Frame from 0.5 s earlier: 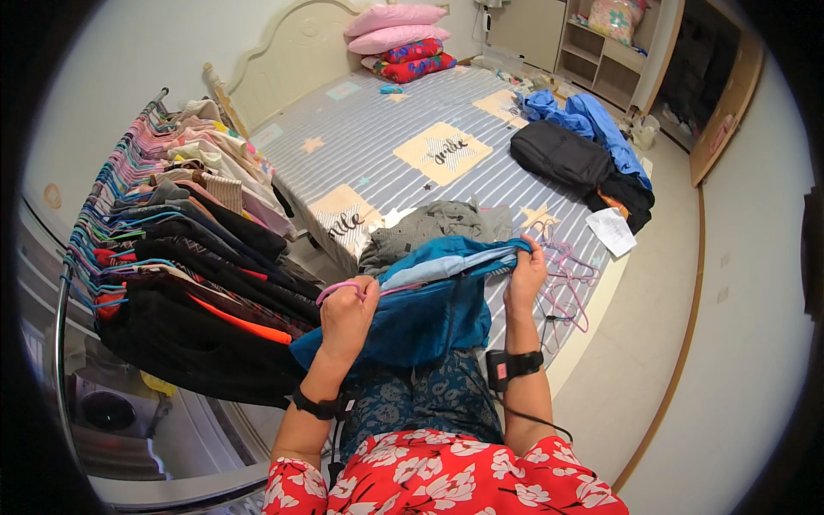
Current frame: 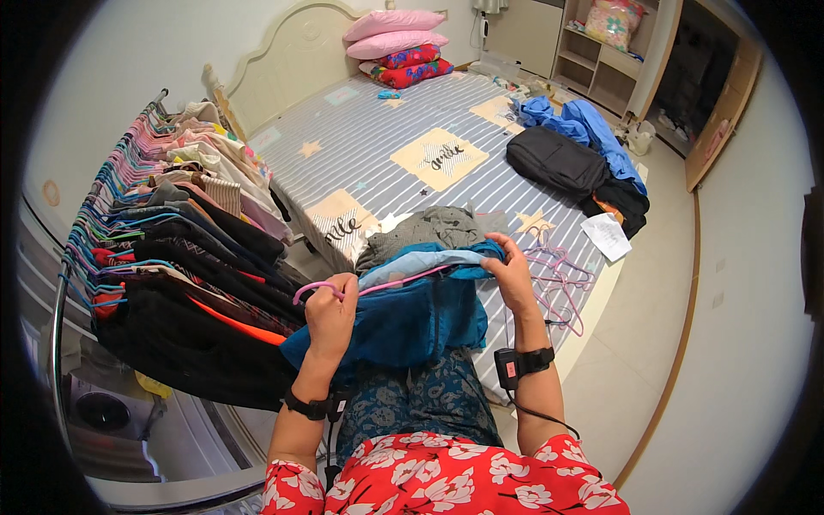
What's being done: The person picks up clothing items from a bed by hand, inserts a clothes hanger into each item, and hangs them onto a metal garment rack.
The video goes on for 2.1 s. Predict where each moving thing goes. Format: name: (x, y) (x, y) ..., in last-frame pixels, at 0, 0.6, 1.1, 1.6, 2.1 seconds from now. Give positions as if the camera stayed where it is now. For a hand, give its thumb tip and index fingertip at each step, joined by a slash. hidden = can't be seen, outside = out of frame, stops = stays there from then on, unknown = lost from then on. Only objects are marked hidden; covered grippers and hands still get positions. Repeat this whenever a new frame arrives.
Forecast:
right hand: (484, 258)/(486, 239) (490, 257)/(485, 253) (477, 260)/(478, 252) (472, 261)/(470, 255) (488, 259)/(484, 254)

